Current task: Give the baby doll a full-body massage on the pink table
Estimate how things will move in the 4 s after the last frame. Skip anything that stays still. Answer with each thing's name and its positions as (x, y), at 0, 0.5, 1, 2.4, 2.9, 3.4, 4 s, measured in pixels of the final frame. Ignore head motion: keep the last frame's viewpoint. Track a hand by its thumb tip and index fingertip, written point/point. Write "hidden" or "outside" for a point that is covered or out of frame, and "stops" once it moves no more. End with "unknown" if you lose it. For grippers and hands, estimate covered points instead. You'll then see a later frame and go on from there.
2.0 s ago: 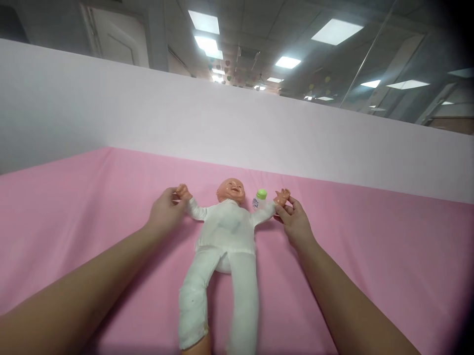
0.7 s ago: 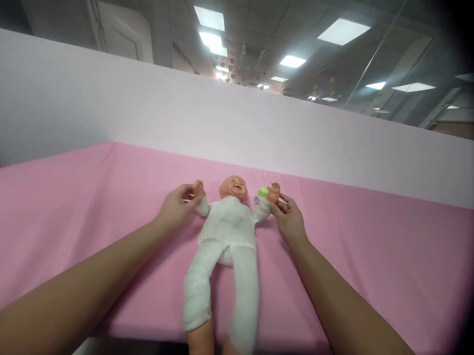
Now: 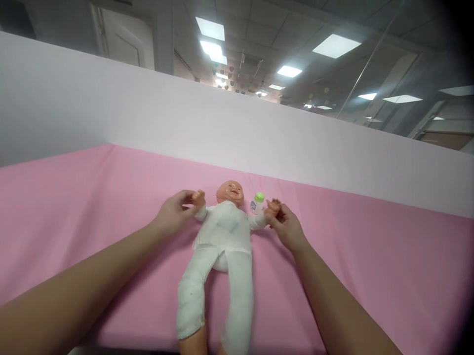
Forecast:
left hand: (202, 205)/(200, 197) (212, 230)/(217, 222) (184, 200)/(176, 194) (209, 243)/(217, 218) (212, 245)/(222, 225) (211, 262)/(230, 253) (212, 243)/(224, 231)
right hand: (265, 214)/(268, 207) (246, 232)/(243, 216) (272, 213)/(272, 213) (266, 210)/(275, 201) (256, 215)/(258, 201) (273, 214)/(279, 208) (255, 215)/(255, 206)

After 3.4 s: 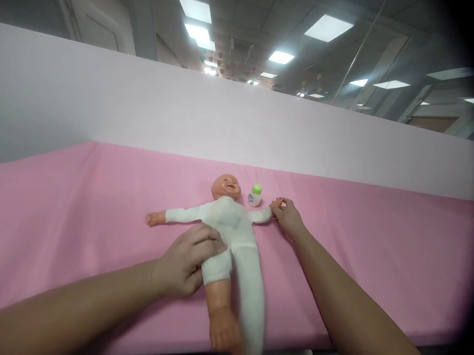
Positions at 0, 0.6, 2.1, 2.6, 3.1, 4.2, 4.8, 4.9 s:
left hand: (211, 261)/(231, 251) (210, 241)/(223, 228) (210, 268)/(235, 260) (201, 226)/(215, 217) (215, 282)/(232, 275) (215, 254)/(224, 250) (213, 247)/(227, 241) (207, 232)/(222, 225)
right hand: (271, 206)/(277, 200) (253, 209)/(252, 200) (270, 208)/(274, 206) (243, 215)/(240, 208) (271, 204)/(274, 201) (269, 199)/(271, 190) (267, 200)/(274, 191) (257, 205)/(262, 192)

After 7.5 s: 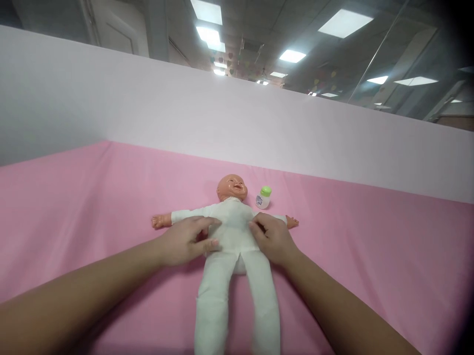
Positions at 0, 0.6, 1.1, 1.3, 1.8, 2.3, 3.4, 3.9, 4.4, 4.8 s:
baby doll with white cloth body: (233, 235) (221, 227) (222, 227) (222, 227) (223, 228) (220, 228) (221, 228) (219, 233) stops
left hand: (219, 244)/(221, 229) (207, 213)/(197, 195) (212, 217)/(207, 192) (211, 217)/(215, 201) (213, 220)/(222, 207) (192, 201)/(183, 186) (207, 209)/(196, 186) (201, 203)/(194, 185) (217, 237)/(227, 215) (204, 208)/(203, 188)
right hand: (254, 222)/(256, 229) (227, 302)/(206, 276) (254, 239)/(256, 224) (256, 224)/(246, 212) (237, 243)/(232, 217) (223, 336)/(230, 325) (232, 299)/(231, 283) (228, 354)/(232, 345) (242, 237)/(237, 220) (237, 267)/(234, 249)

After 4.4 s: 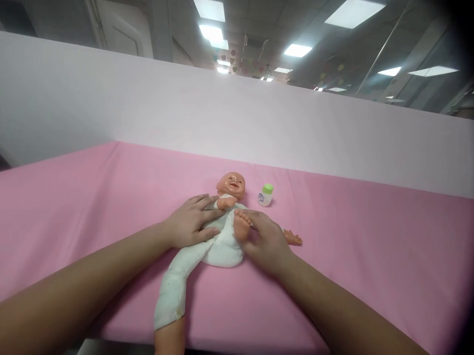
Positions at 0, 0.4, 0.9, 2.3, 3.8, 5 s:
left hand: (217, 233)/(227, 212) (205, 205)/(204, 186) (191, 190)/(178, 170) (202, 197)/(196, 179) (207, 204)/(201, 180) (186, 187)/(188, 192)
right hand: (241, 233)/(236, 217) (236, 261)/(231, 243) (211, 346)/(203, 323) (220, 347)/(209, 322) (218, 347)/(213, 321) (216, 353)/(210, 326)

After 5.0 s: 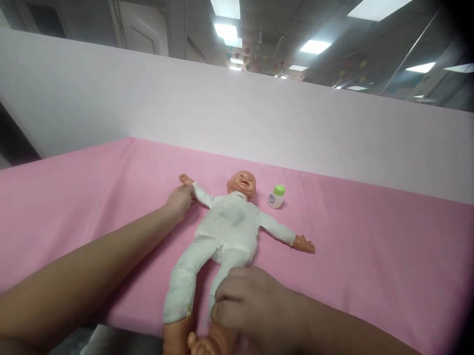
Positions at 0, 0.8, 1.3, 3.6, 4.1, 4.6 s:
baby doll with white cloth body: (230, 229) (230, 230) (231, 228) (222, 216) (228, 220) (237, 216)
left hand: (196, 183)/(198, 188) (225, 209)/(230, 192) (208, 188)/(206, 194) unknown
right hand: (223, 352)/(218, 324) (248, 237)/(245, 215) (229, 345)/(223, 324) (261, 226)/(258, 200) (249, 233)/(244, 213) (257, 223)/(253, 207)

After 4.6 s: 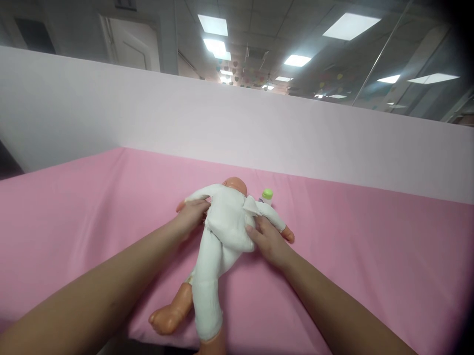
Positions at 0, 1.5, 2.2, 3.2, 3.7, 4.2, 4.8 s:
baby doll with white cloth body: (227, 221) (239, 222) (240, 222) (237, 229) (237, 232) (237, 234) (235, 236)
right hand: (246, 226)/(242, 211) (246, 254)/(247, 211) (251, 232)/(257, 218) (251, 235)/(247, 235) (245, 244)/(239, 240) (242, 245)/(239, 238) (244, 241)/(241, 229)

